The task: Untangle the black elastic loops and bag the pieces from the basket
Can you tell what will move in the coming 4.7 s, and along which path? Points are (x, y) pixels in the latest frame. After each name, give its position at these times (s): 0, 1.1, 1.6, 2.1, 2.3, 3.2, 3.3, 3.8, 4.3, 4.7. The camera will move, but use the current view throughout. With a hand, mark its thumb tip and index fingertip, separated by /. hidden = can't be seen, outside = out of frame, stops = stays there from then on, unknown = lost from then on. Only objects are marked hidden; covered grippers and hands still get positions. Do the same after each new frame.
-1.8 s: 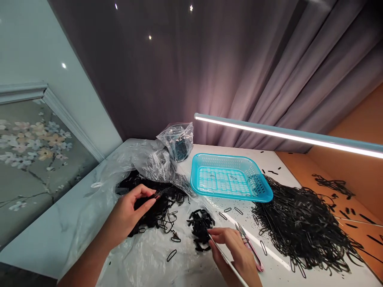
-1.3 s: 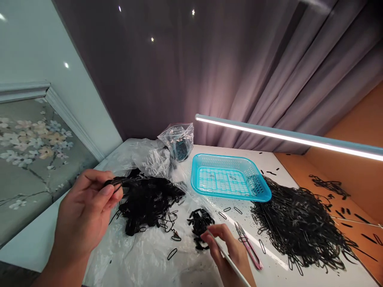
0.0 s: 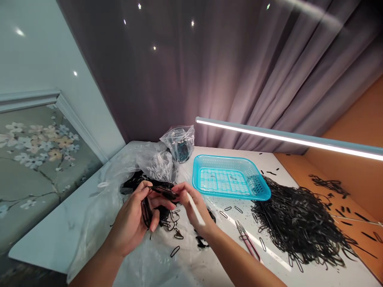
white stick tool: (195, 209) (211, 270) (214, 268) (221, 262) (224, 259) (222, 258) (222, 258) (267, 260) (236, 272) (247, 248)
bundle of black elastic loops: (154, 191) (190, 243) (183, 239) (194, 237) (199, 236) (190, 249) (189, 248) (183, 242) (191, 241) (194, 236)
left hand: (152, 188)/(153, 191) (186, 244)/(189, 252) (145, 192)/(145, 198) (161, 197)/(167, 188) (196, 236)/(202, 215) (197, 239)/(203, 229) (198, 229)/(206, 227) (202, 230)/(203, 225) (202, 228)/(205, 232) (208, 240)/(206, 222)
right hand: (178, 191)/(173, 195) (191, 252)/(188, 234) (197, 262)/(193, 248) unknown

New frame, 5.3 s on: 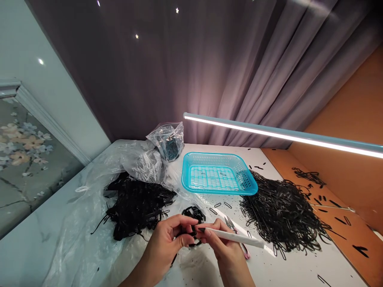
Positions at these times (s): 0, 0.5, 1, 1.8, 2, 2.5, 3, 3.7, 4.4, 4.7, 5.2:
white stick tool: (232, 237) (232, 244) (239, 237) (223, 242) (225, 243) (236, 251) (234, 238) (233, 237) (233, 249) (232, 235) (225, 232)
bundle of black elastic loops: (183, 237) (184, 234) (169, 244) (182, 245) (183, 245) (186, 250) (190, 230) (189, 232) (190, 234) (191, 234) (187, 230)
left hand: (197, 236)/(198, 225) (193, 231)/(199, 226) (175, 211)/(181, 214) (195, 220)/(197, 228) (191, 214)/(193, 226) (188, 216)/(185, 218) (198, 231)/(200, 216) (196, 232)/(197, 214) (192, 232)/(192, 218) (193, 231)/(200, 230) (186, 226)/(182, 236)
right hand: (207, 228)/(205, 234) (203, 233)/(202, 238) (213, 227)/(207, 231) (194, 236)/(194, 246) (196, 237)/(192, 243) (204, 238)/(201, 244) (207, 228)/(206, 237) (206, 230)/(205, 234) (200, 231)/(198, 234) (204, 228)/(203, 236) (205, 228)/(210, 237)

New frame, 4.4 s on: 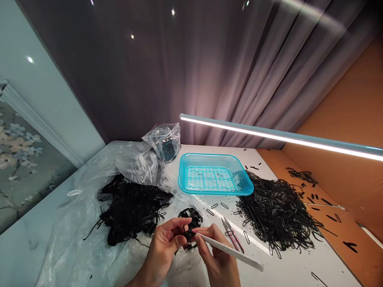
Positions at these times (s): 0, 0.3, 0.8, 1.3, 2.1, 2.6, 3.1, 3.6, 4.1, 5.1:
white stick tool: (229, 251) (228, 236) (222, 234) (234, 234) (232, 240) (232, 238) (239, 235) (231, 239) (234, 241) (240, 237)
bundle of black elastic loops: (186, 237) (187, 237) (184, 233) (192, 232) (190, 235) (192, 235) (193, 229) (188, 233) (190, 234) (194, 231)
left hand: (189, 235)/(189, 220) (190, 234)/(196, 233) (182, 229)/(178, 239) (194, 229)/(196, 226) (194, 239)/(191, 232) (190, 226)/(193, 232) (192, 233)/(193, 214) (190, 236)/(192, 216) (194, 238)/(195, 212) (190, 224)/(190, 217)
right hand: (197, 234)/(195, 237) (201, 231)/(200, 239) (201, 231)/(206, 239) (213, 227)/(216, 235) (203, 233)/(203, 240) (204, 230)/(202, 239) (214, 224)/(212, 232) (203, 233)/(203, 241) (204, 231)/(204, 239) (214, 228)/(213, 236)

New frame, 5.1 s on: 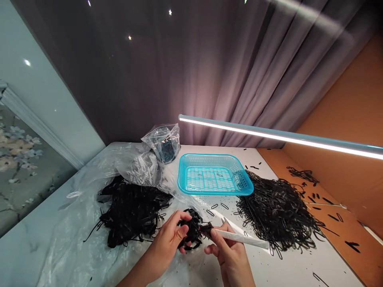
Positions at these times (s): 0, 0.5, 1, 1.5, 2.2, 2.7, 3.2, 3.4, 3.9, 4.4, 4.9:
white stick tool: (240, 238) (231, 241) (232, 241) (233, 240) (241, 235) (230, 238) (232, 243) (233, 241) (236, 241) (240, 242) (235, 237)
left hand: (190, 225)/(190, 218) (189, 237)/(191, 217) (191, 240)/(192, 210) (193, 233)/(194, 239) (193, 238)/(193, 219) (190, 238)/(191, 214) (194, 239)/(193, 211) (193, 232)/(196, 236) (183, 219)/(184, 222) (195, 239)/(190, 240) (185, 222)/(190, 222)
right hand: (214, 228)/(213, 236) (203, 234)/(203, 240) (204, 235)/(204, 243) (206, 230)/(205, 240) (213, 225)/(211, 233) (203, 233)/(203, 241) (203, 232)/(200, 241) (204, 231)/(201, 238) (208, 230)/(204, 239) (210, 230)/(208, 236) (212, 228)/(216, 239)

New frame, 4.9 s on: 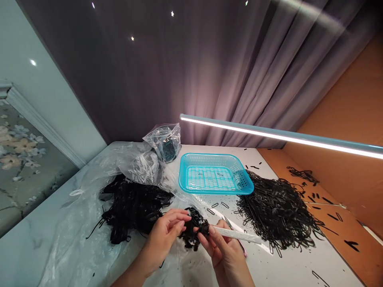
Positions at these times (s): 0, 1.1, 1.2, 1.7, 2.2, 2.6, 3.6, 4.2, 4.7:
white stick tool: (236, 234) (236, 239) (236, 239) (232, 240) (233, 242) (234, 239) (237, 235) stops
left hand: (186, 220)/(191, 220) (195, 238)/(191, 239) (195, 236)/(189, 239) (194, 236)/(188, 238) (194, 237)/(190, 238) (194, 238)/(190, 227) (180, 215)/(180, 221) (189, 216)/(194, 219) (195, 239)/(194, 212)
right hand: (213, 226)/(217, 237) (208, 229)/(205, 236) (207, 231)/(205, 239) (203, 234)/(203, 241) (202, 233)/(203, 241) (203, 228)/(202, 236) (215, 227)/(216, 236) (213, 232)/(218, 241) (210, 227)/(210, 236)

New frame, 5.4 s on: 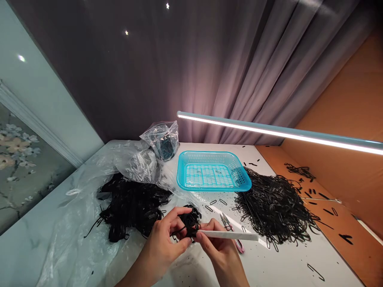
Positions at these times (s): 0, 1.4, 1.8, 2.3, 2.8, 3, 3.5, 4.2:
white stick tool: (228, 234) (243, 242) (255, 236) (274, 235) (257, 231) (303, 244) (335, 240) (311, 247)
bundle of black elastic loops: (189, 230) (205, 243) (218, 232) (228, 227) (203, 233) (174, 256) (175, 246) (187, 242)
left hand: (190, 239)/(192, 212) (183, 211)/(184, 218) (185, 222)/(190, 225) (159, 217)/(162, 220) (157, 246)/(161, 247) (185, 246)/(186, 248) (183, 242)/(181, 247) (200, 245)/(198, 259)
right hand: (200, 231)/(202, 239) (218, 241)/(222, 248) (234, 231)/(238, 239) (249, 229)/(255, 241) (232, 227)/(238, 235) (261, 230)/(263, 235) (290, 216)/(295, 221) (262, 222)/(264, 226)

